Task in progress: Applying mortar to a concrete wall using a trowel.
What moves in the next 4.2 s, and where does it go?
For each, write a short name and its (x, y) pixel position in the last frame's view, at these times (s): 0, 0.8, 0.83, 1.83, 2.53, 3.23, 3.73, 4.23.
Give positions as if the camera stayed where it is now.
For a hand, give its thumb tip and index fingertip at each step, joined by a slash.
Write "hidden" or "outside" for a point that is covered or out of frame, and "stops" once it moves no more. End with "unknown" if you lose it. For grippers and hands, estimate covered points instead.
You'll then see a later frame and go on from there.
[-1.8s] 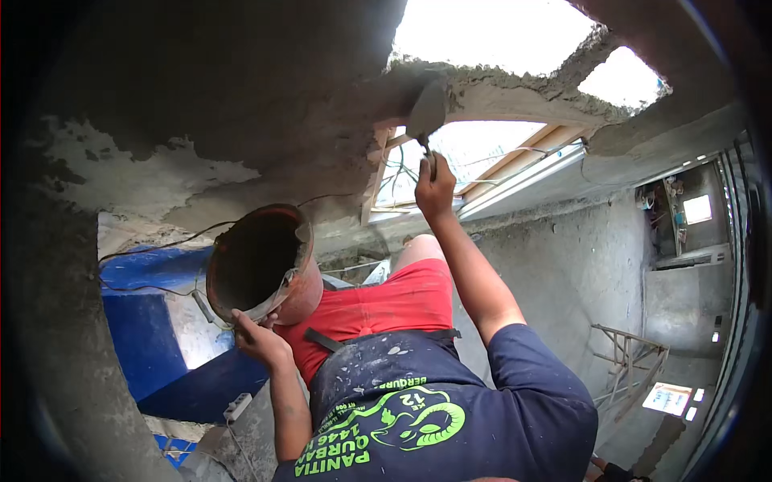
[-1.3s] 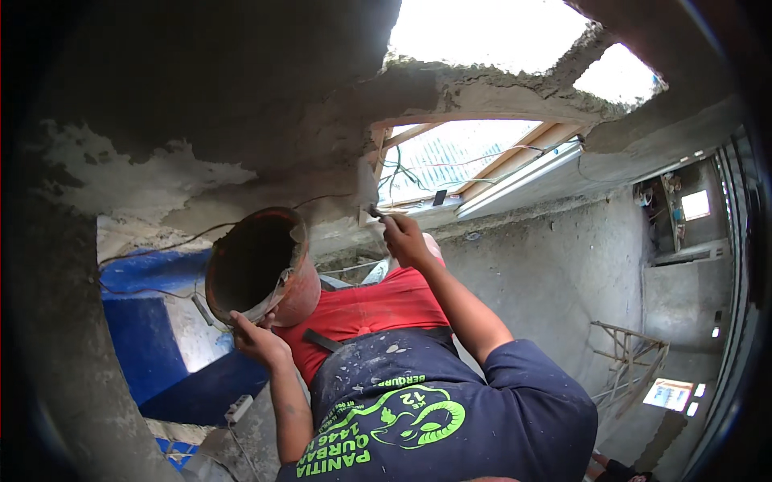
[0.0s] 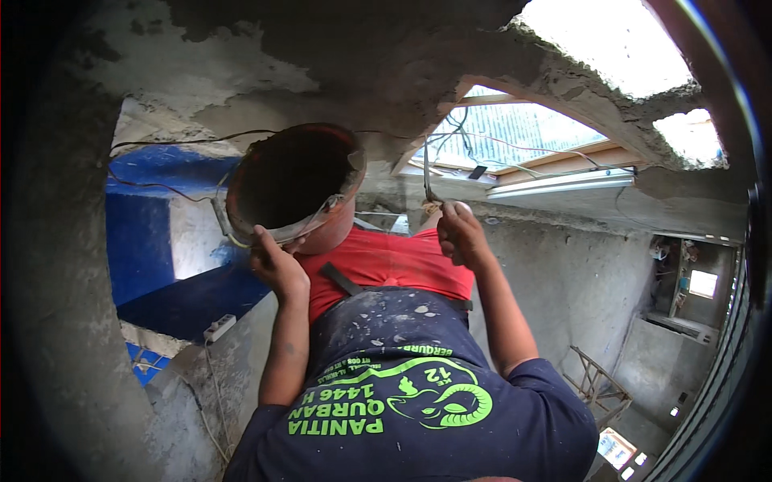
red mortar bucket: (296, 188) (296, 191) (298, 191) (322, 196) (301, 182) (299, 182) (293, 185) (294, 186)
metal trowel: (428, 184) (380, 164) (381, 174) (403, 204) (545, 127) (531, 114) (489, 97) (479, 136)
left hand: (256, 227)/(271, 226) (266, 248)/(281, 247) (266, 247)/(284, 247) (273, 245)/(293, 247) (256, 221)/(273, 222) (252, 224)/(265, 223) stops
right hand: (448, 206)/(441, 212) (431, 152)/(428, 151) (432, 160)/(429, 160) (431, 183)/(445, 209) (535, 158)/(522, 145) (509, 146)/(508, 140) (480, 137)/(488, 126) (479, 166)/(487, 157)

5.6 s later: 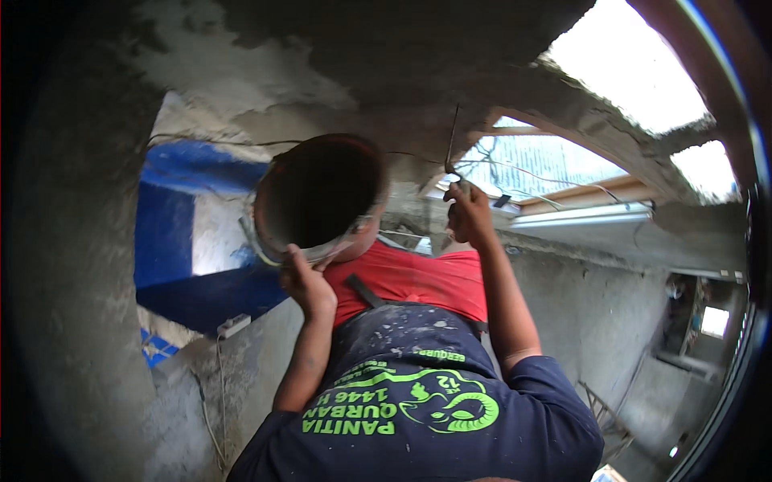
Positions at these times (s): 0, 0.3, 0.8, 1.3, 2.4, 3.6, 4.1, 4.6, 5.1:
red mortar bucket: (322, 199) (327, 210) (322, 215) (313, 208) (282, 232) (347, 231) (355, 237) (362, 231) (346, 225)
metal trowel: (450, 153) (428, 155) (451, 228) (402, 192) (348, 192) (473, 216) (401, 266) (411, 267) (532, 185)
left hand: (287, 247)/(301, 244) (301, 271)/(311, 272) (292, 278)/(312, 286) (287, 265)/(304, 258) (205, 171)/(230, 189) (305, 147)/(287, 169) (327, 149)/(309, 173) (339, 136)/(323, 159) (306, 138)/(298, 152)
right hand: (452, 185)/(448, 198) (429, 180)/(437, 195) (444, 254)/(440, 258) (371, 228)/(372, 227) (328, 278)/(339, 275) (526, 240)/(523, 215) (467, 251)/(458, 244) (462, 243)/(467, 257) (532, 252)/(510, 224)

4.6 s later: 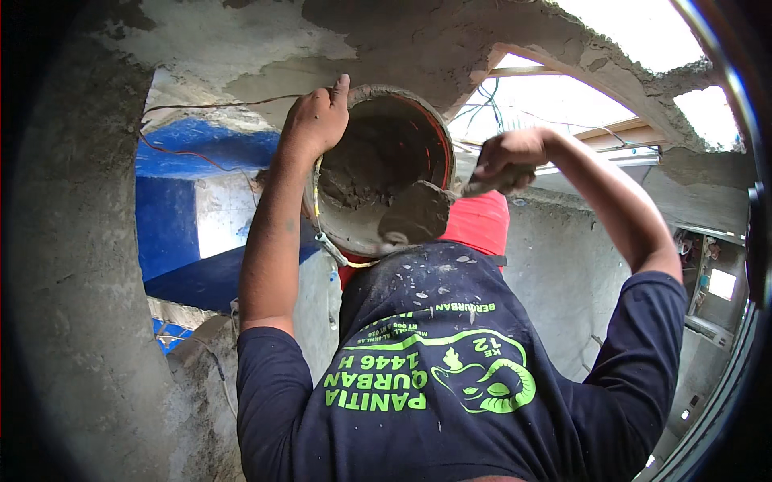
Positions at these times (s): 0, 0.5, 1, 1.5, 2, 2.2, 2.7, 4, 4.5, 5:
red mortar bucket: (376, 171) (359, 169) (343, 171) (344, 168) (344, 171) (343, 170) (346, 170) (375, 168) (384, 175) (387, 175)
metal trowel: (431, 205) (546, 118) (567, 83) (574, 91) (551, 81) (551, 78) (546, 65) (462, 161) (416, 200) (428, 168)
left hand: (347, 76)/(331, 104) (311, 84)/(303, 102) (299, 85)/(288, 104) (295, 87)/(278, 110) (292, 90)/(277, 113) (293, 88)/(280, 110) (299, 85)/(280, 109) (350, 77)/(327, 106) (386, 78)/(359, 108) (389, 81)/(360, 105)
right hand: (481, 176)/(487, 192) (553, 184)/(527, 157) (546, 121)/(566, 112) (549, 123)/(565, 116) (531, 118)/(548, 107) (529, 116)/(546, 106) (525, 103)/(543, 93) (521, 161)/(512, 143) (464, 198)/(461, 186) (465, 163)/(459, 154)

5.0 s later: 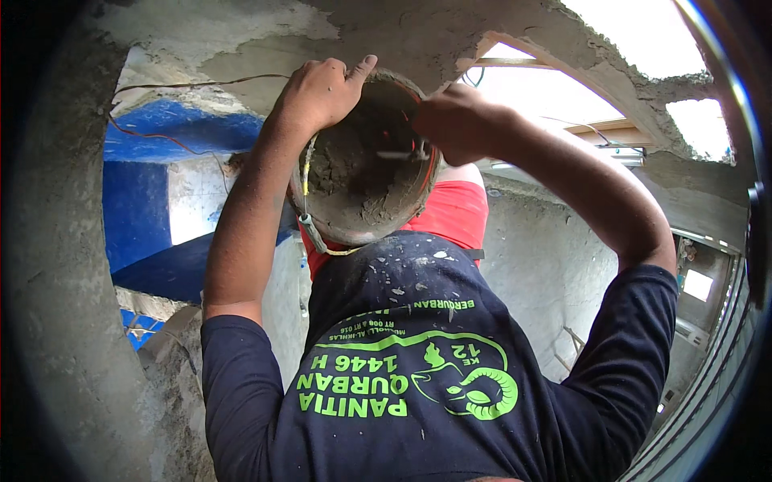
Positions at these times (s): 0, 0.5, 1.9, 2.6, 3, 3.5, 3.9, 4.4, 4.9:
red mortar bucket: (364, 159) (361, 154) (341, 154) (338, 151) (340, 152) (335, 155) (342, 152) (333, 151) (334, 151)
metal trowel: (408, 153) (388, 198) (508, 72) (527, 75) (439, 44) (570, 84) (556, 99) (506, 81) (467, 71)
left hand: (373, 60)/(338, 85) (370, 54)/(337, 84) (316, 56)/(295, 75) (308, 57)/(286, 81) (313, 56)/(289, 78) (304, 57)/(281, 80) (318, 53)/(289, 82) (308, 54)/(281, 82) (308, 51)/(281, 82)
right hand: (448, 150)/(442, 141) (452, 184)/(465, 194) (480, 104)/(476, 102) (497, 100)/(493, 99) (438, 90)/(444, 82) (543, 106)/(543, 104) (533, 120)/(523, 117) (498, 114)/(501, 111) (466, 109)/(468, 110)

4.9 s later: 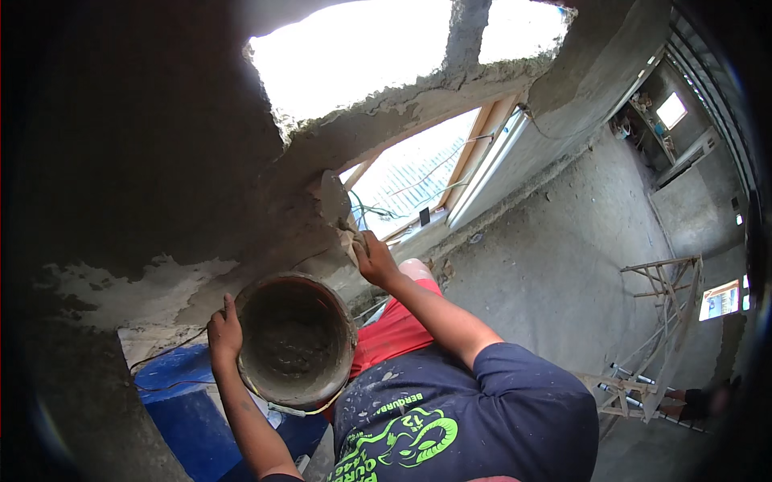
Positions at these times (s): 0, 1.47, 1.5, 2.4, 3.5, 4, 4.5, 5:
metal trowel: (338, 210) (358, 273) (358, 271) (329, 219) (338, 208) (356, 198) (335, 201) (311, 206)
left hand: (227, 292)/(231, 315) (233, 292)/(236, 312) (233, 291)/(236, 312) (223, 314)/(230, 334) stops
right hand: (360, 239)/(364, 236) (377, 290)/(383, 300) (376, 289)/(383, 299) (368, 232)/(366, 221) (375, 222)/(374, 211) (391, 214)/(388, 199) (371, 216)/(369, 204) (338, 237)/(339, 225)

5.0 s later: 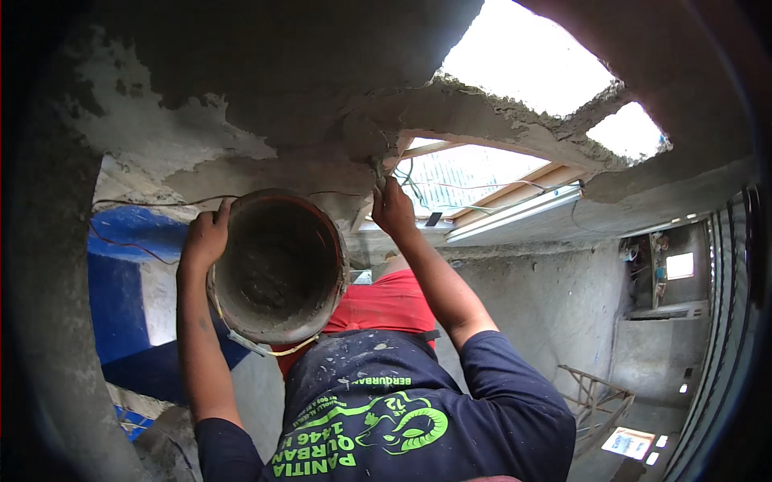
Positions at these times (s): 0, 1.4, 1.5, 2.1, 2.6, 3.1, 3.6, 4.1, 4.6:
metal trowel: (369, 149) (374, 153) (407, 146) (377, 153) (419, 165) (390, 181) (395, 188) (410, 204) (336, 241)
right hand: (377, 191)/(384, 181) (393, 187)/(401, 175) (418, 182)/(425, 173) (386, 180)/(392, 172) (443, 195)/(447, 184) (414, 205)/(417, 197) (404, 214)/(405, 225) (423, 225)/(407, 245) (385, 243)/(396, 244)

